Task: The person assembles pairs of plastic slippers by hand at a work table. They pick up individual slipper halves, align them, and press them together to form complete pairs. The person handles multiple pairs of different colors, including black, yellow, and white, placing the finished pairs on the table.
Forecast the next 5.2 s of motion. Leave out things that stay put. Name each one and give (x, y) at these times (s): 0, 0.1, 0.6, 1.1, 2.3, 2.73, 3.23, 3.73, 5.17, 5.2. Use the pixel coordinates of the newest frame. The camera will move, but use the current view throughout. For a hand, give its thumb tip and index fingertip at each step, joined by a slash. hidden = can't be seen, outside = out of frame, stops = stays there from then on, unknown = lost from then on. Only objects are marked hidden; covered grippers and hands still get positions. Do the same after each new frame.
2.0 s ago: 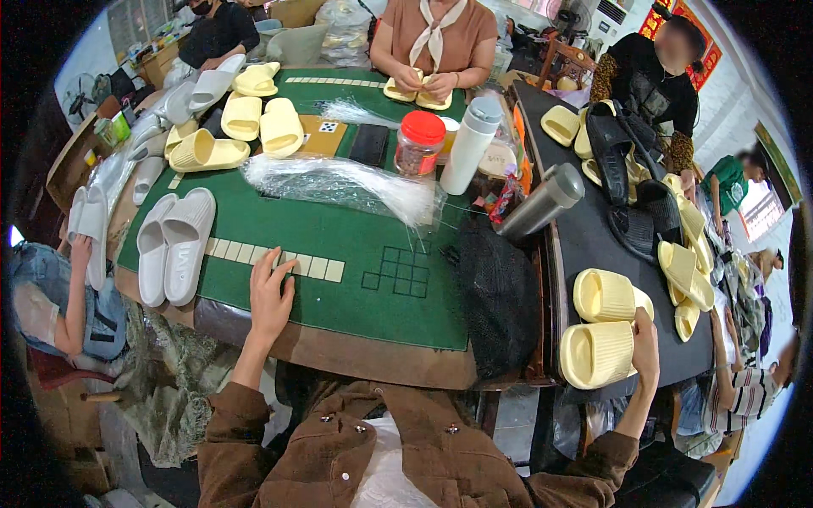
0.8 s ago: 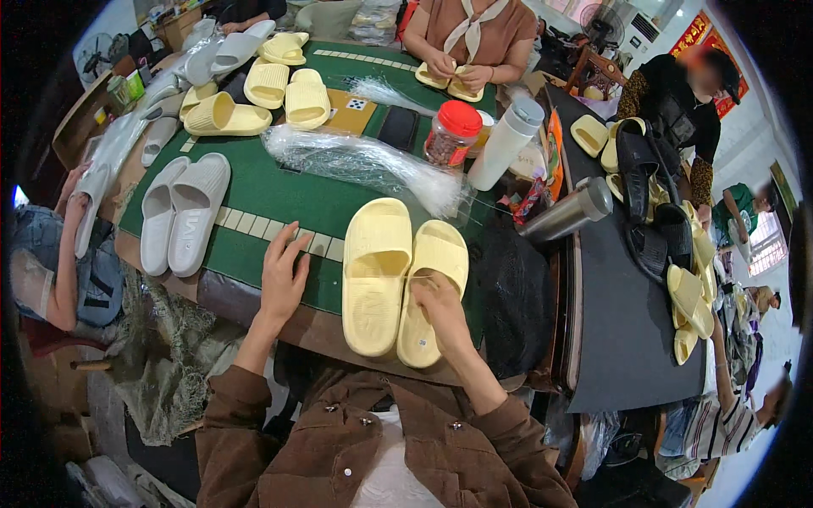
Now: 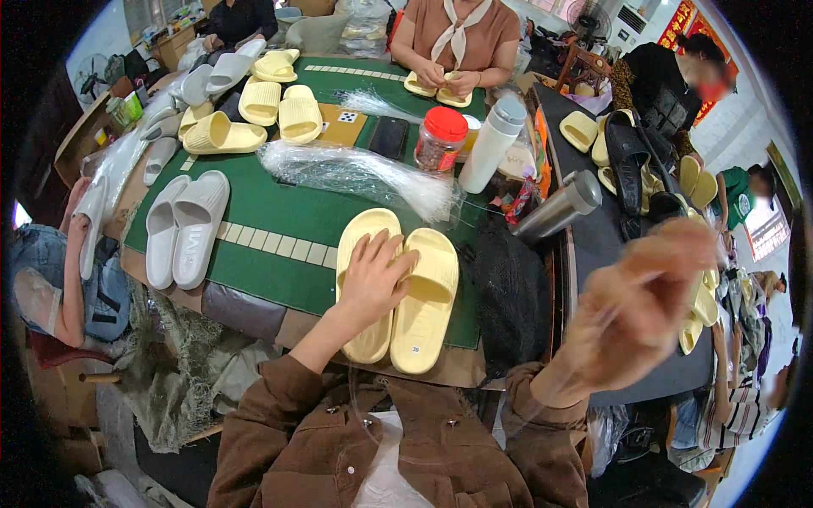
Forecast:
clear plastic tie: (489, 419) (452, 401) (397, 225) (341, 234) (406, 285) (408, 306) (423, 334) (405, 399) (393, 308) (394, 309)
left hand: (404, 280)/(413, 253) (406, 286)/(418, 258) (400, 292)/(411, 264) (396, 294)/(410, 267) (391, 285)/(395, 264) (386, 283)/(391, 275) (365, 294)/(373, 285) (370, 338)/(383, 326) (402, 304)/(386, 288) (401, 304)/(386, 289)
right hand: (704, 269)/(702, 242) (736, 267)/(749, 234) (456, 221)/(450, 213) (419, 223)/(416, 223) (430, 291)/(425, 286) (452, 323)/(442, 327) (513, 335)/(503, 337) (435, 340)/(432, 337) (399, 317)/(405, 301) (401, 320)/(406, 299)

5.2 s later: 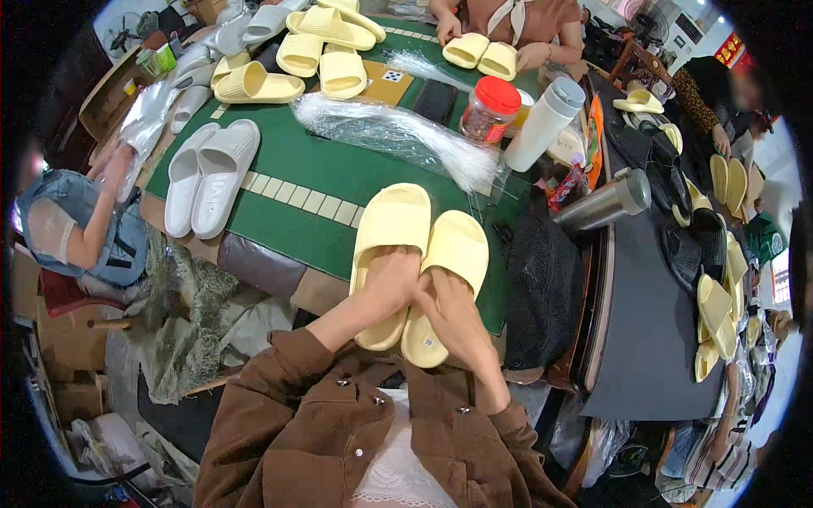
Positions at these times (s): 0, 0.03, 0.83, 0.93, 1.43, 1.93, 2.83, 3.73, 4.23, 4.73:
clear plastic tie: (419, 279) (420, 280) (435, 245) (433, 237) (415, 236) (440, 230) (437, 198) stops
left hand: (428, 275)/(414, 257) (428, 276)/(414, 257) (435, 273)/(413, 261) (437, 274)/(414, 258) (437, 278)/(416, 263) (424, 265)/(426, 238) (424, 200)/(427, 196) stops
right hand: (424, 290)/(433, 273) (427, 294)/(435, 272) (448, 195)/(453, 198) (442, 183)/(440, 188) (381, 195)/(397, 194) (456, 193)/(455, 200) (448, 203)/(444, 196) (442, 204)/(442, 202) (440, 207)/(441, 199) (437, 210)/(437, 204)

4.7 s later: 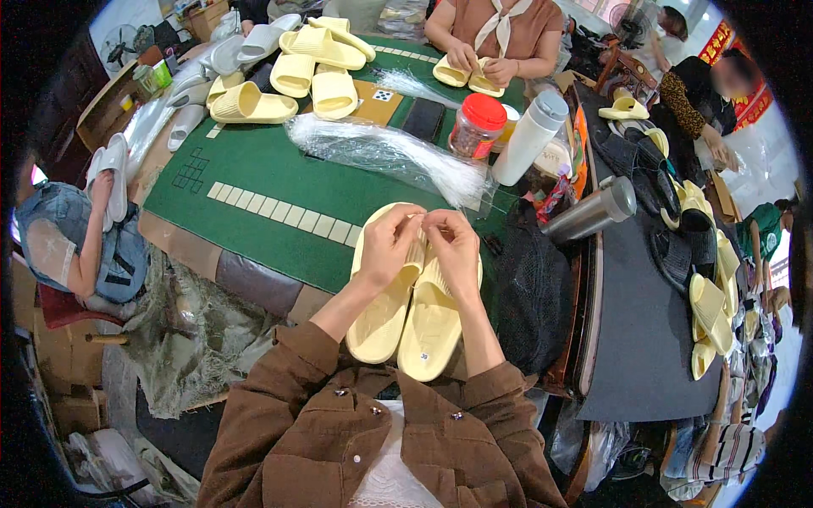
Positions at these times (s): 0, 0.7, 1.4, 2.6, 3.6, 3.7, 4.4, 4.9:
yellow slipper: (384, 286) (384, 286) (384, 286) (388, 285) (402, 280) (408, 281) (405, 283) (417, 282)
black slipper: (671, 257) (671, 257) (671, 257) (671, 257) (664, 252) (666, 259) (611, 355) (616, 360)
black slipper: (699, 240) (699, 240) (699, 240) (699, 240) (699, 240) (699, 240) (699, 240) (647, 288)
clear plastic tie: (423, 218) (418, 222) (424, 216) (480, 241) hidden hidden hidden hidden
left hand: (419, 218)/(419, 211) (406, 209)/(410, 209) (421, 222)/(422, 215) (415, 224)/(422, 203) (406, 225)/(417, 221) (416, 224)/(425, 221) (415, 223)/(421, 221) (407, 245)/(419, 237)
right hand: (428, 226)/(428, 221) (427, 227)/(430, 222) (429, 223)/(429, 210) (583, 251)/(589, 245) (673, 257)/(681, 264) (675, 265)/(677, 279) (623, 375)/(631, 391) (650, 320)/(660, 308)

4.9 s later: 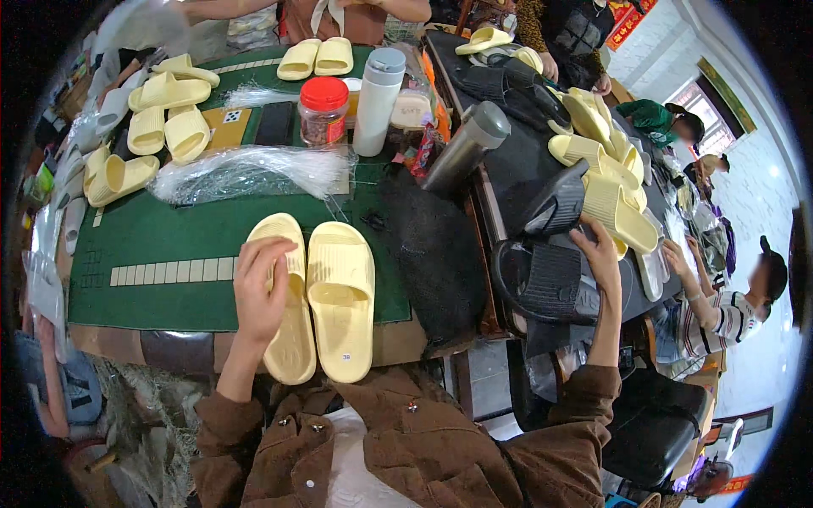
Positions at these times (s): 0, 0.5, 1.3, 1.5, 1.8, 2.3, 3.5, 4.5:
yellow slipper: (282, 298) (268, 293) (90, 283) (92, 278) (88, 282) (88, 282) (88, 282) hidden
yellow slipper: (340, 300) (340, 300) (114, 272) (115, 259) (109, 265) (109, 265) (109, 265) hidden
black slipper: (546, 281) (546, 281) (550, 289) (541, 291) (488, 307) (286, 293) (264, 306) (274, 303)
black slipper: (555, 203) (543, 216) (540, 214) (534, 224) (510, 248) (323, 277) (326, 300) (335, 302)
clear plastic tie: hidden hidden hidden hidden (584, 249) (429, 243) (455, 242) (310, 229)
left hand: (281, 259)/(289, 246) (333, 336)/(325, 297) (106, 279)/(102, 265) (121, 276)/(112, 259) (160, 279)/(157, 258) (189, 276)/(192, 249) (298, 281)/(301, 252) (294, 302)/(301, 291)
right hand: (571, 233)/(578, 217) (572, 228)/(581, 242) (582, 262)/(566, 233) (580, 262)/(568, 244) (518, 286)/(521, 267) (325, 276)/(323, 248) (364, 275)/(354, 272) (343, 246)/(324, 250)

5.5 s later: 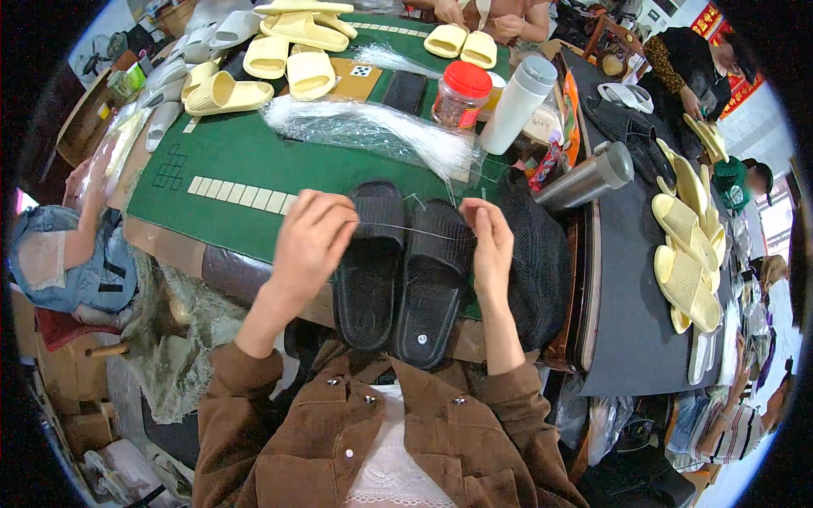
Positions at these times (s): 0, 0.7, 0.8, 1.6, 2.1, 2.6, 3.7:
clear plastic tie: (413, 230) (413, 328) (406, 322) (413, 265) (434, 223) (421, 212) (403, 208)
left hand: (352, 225)/(350, 220) (371, 321)/(374, 313) (367, 308)/(368, 289) (418, 265)/(391, 250) stops
right hand: (482, 208)/(465, 204) (444, 299)/(436, 295) (436, 299)/(434, 280) (425, 270)/(427, 245) (450, 203)/(462, 206) (429, 169)/(431, 174) (387, 165)/(387, 171)

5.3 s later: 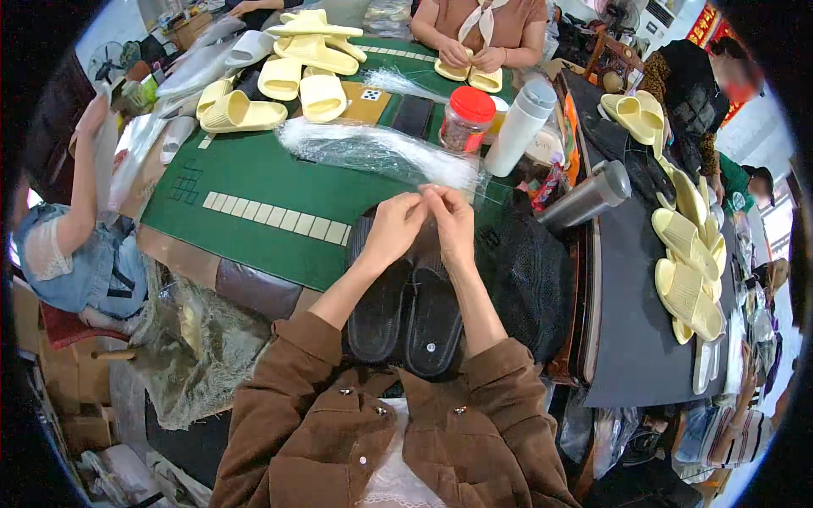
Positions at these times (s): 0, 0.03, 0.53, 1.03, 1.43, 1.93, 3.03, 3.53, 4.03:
black slipper: (379, 286) (379, 286) (378, 287) (377, 285) (373, 300) (380, 294) (359, 269) (224, 197) (210, 193)
black slipper: (434, 296) (434, 296) (434, 296) (434, 296) (434, 296) (434, 296) (434, 296) (290, 212) (258, 209)
yellow slipper: (689, 298) (689, 298) (689, 298) (689, 298) (689, 298) (687, 295) (624, 335) (629, 314) (615, 345)
yellow slipper: (685, 244) (685, 244) (685, 244) (685, 244) (685, 244) (685, 244) (685, 244) (629, 254) (630, 286)
clear plastic tie: (419, 192) (419, 192) (437, 213) (434, 204) (530, 220) (482, 231) (482, 231) hidden hidden
left hand: (425, 202)/(420, 204) (425, 202)/(421, 203) (427, 219)/(423, 213) (424, 221)/(427, 207) (423, 236)/(430, 232) (428, 270)/(438, 254) (384, 307)/(392, 282) (231, 206)/(238, 182) (237, 204)/(230, 177)
right hand: (430, 190)/(424, 185) (428, 190)/(422, 186) (457, 206)/(446, 200) (476, 192)/(463, 187) (657, 243)/(647, 215) (711, 314)/(709, 313) (653, 333)/(653, 325) (660, 292)/(654, 274) (640, 325)/(646, 315)

